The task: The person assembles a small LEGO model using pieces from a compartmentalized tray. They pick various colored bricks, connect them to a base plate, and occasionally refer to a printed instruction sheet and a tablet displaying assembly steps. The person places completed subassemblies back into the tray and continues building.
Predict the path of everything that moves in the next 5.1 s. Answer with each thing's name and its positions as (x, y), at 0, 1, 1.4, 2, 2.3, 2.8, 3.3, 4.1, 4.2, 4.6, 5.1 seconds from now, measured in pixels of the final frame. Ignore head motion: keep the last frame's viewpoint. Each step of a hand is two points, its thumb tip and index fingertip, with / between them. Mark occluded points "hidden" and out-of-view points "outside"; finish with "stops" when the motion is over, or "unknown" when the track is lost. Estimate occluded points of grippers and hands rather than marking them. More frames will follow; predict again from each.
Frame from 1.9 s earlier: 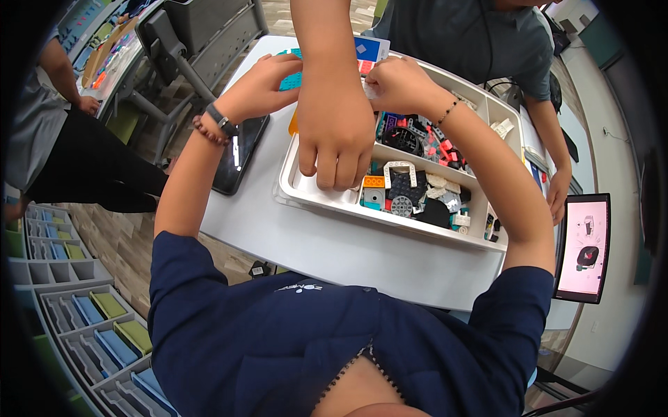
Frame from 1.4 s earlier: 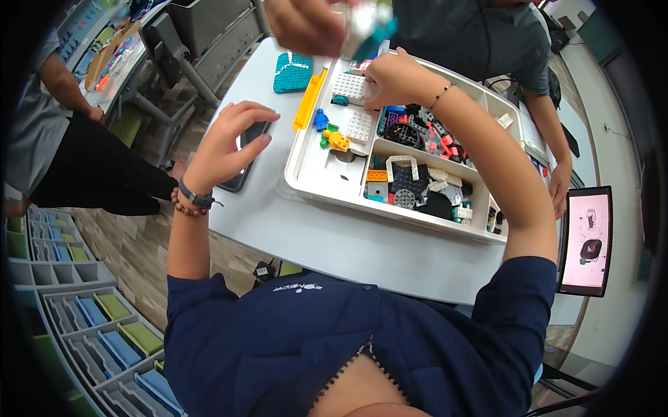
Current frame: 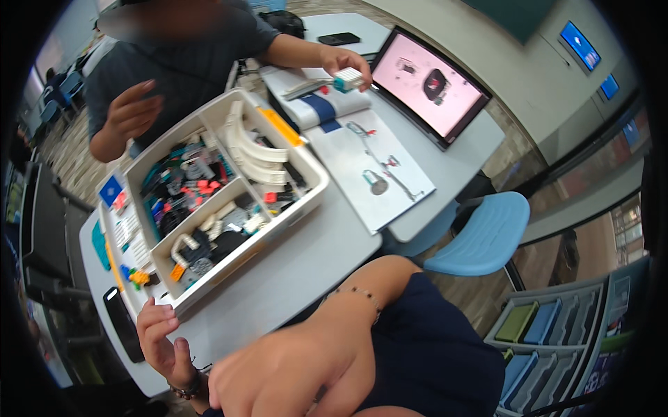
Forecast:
left hand: (185, 339)/(174, 322) (293, 303)/(301, 295) (288, 298)/(297, 294) (290, 293)/(296, 293) (290, 290)/(295, 293) (291, 288)/(294, 294) stops
right hand: outside (326, 252)/(321, 245) (320, 249)/(318, 238) (321, 248)/(319, 236) (321, 248)/(318, 237) (322, 248)/(319, 237) (320, 246)/(320, 238) (320, 246)/(317, 238) (320, 246)/(316, 238) (320, 247)/(317, 239) (321, 246)/(324, 240)

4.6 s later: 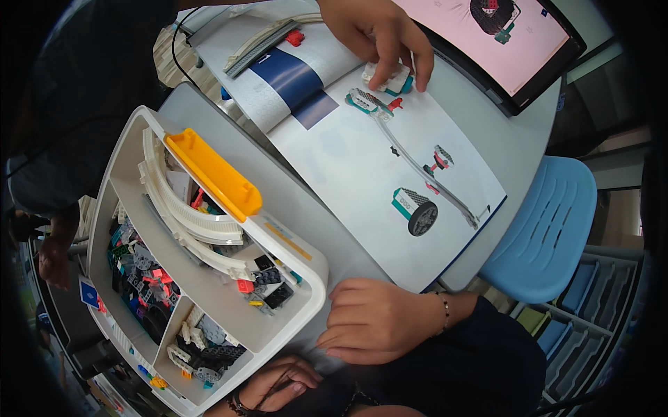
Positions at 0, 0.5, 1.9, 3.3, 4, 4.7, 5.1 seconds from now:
white and teal LEGO motor assembly: (388, 78) (388, 78) (388, 78) (395, 74) (401, 72) (440, 66) (442, 68)
left hand: (306, 384)/(312, 386) (307, 382)/(312, 385) (304, 388)/(312, 389) (299, 384)/(308, 388) (300, 384)/(309, 385) (300, 378)/(309, 379) (304, 372)/(311, 371)
right hand: (335, 351)/(328, 341) (335, 352)/(338, 342) (522, 265)/(517, 185) (412, 92)/(392, 58) (414, 90)/(395, 57) (437, 78)/(444, 53) (434, 121)/(429, 90)

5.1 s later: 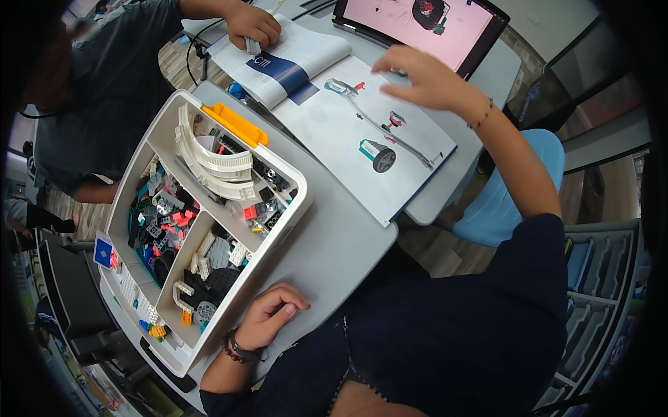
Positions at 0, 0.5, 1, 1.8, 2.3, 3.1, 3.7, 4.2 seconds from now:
white and teal LEGO motor assembly: (397, 62) (397, 63) (397, 63) (397, 63) (397, 63) (397, 63) (399, 62) (316, 25)
printed instruction booklet: (339, 115) (336, 112) (330, 112) (313, 92) (303, 94) (298, 84) stops
right hand: (386, 94)/(381, 74) (390, 201)/(385, 138) (405, 154)/(397, 129) (272, 16)/(269, 13) (305, 61)/(301, 41) (300, 103)/(301, 86) (396, 70)/(400, 50) (319, 36)/(318, 11)

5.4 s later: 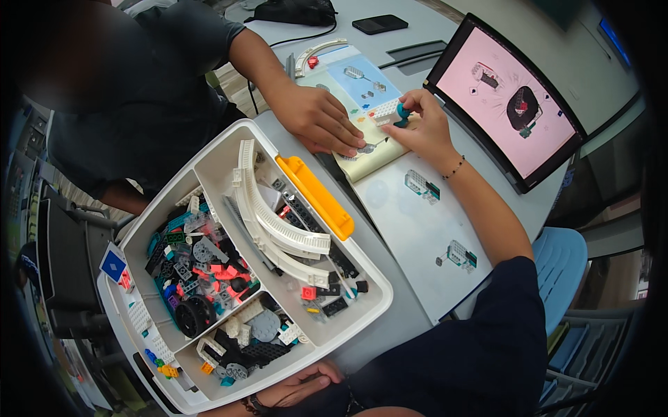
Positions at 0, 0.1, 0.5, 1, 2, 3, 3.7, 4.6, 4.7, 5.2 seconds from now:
white and teal LEGO motor assembly: (389, 114) (389, 113) (388, 110) (390, 109) (403, 105) (400, 105) (397, 105) stops
right hand: (388, 126)/(405, 103) (388, 126)/(405, 106) (392, 122)/(409, 109) (394, 120)/(410, 108) (407, 110)/(422, 98) (404, 113)/(417, 99) (402, 112)/(413, 98) (398, 109)/(403, 93) (397, 109)/(402, 92) (403, 103)/(404, 87)

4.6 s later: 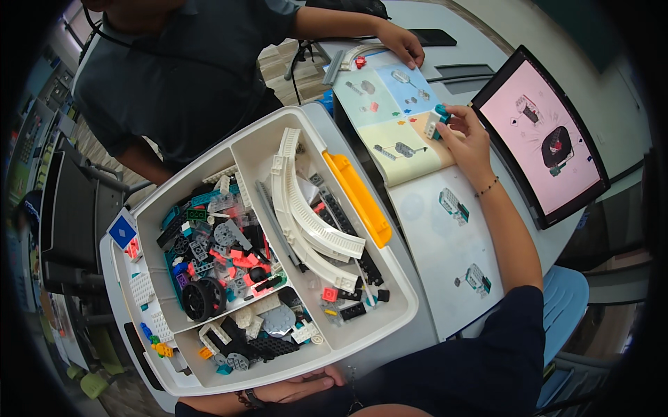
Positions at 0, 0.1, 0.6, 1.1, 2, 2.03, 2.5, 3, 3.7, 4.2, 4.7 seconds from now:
left hand: (331, 383)/(338, 385) (329, 384)/(338, 386) (346, 376)/(354, 380) (349, 375)/(356, 377) (341, 388)/(348, 389) (341, 388)/(348, 390) (337, 392)/(345, 392) (335, 391)/(344, 392) (336, 389)/(343, 391) (317, 382)/(317, 380) (300, 368)/(308, 366)

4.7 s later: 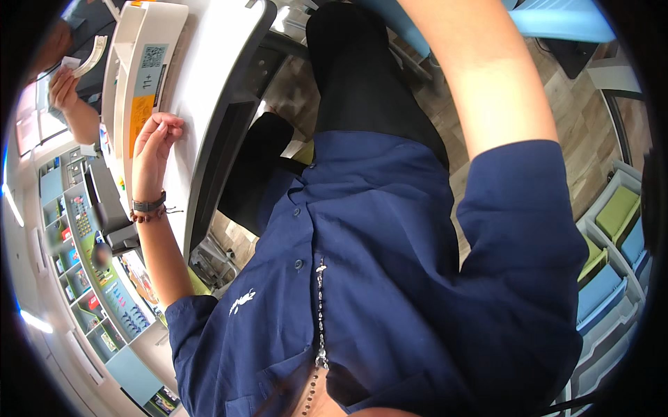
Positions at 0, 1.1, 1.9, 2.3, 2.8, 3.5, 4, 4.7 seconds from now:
left hand: (163, 126)/(174, 123) (211, 199)/(205, 185) (203, 149)/(209, 138) (188, 151)/(197, 145) (183, 152)/(191, 144) (178, 154)/(188, 148) (178, 150)/(188, 143) (174, 148)/(185, 142)

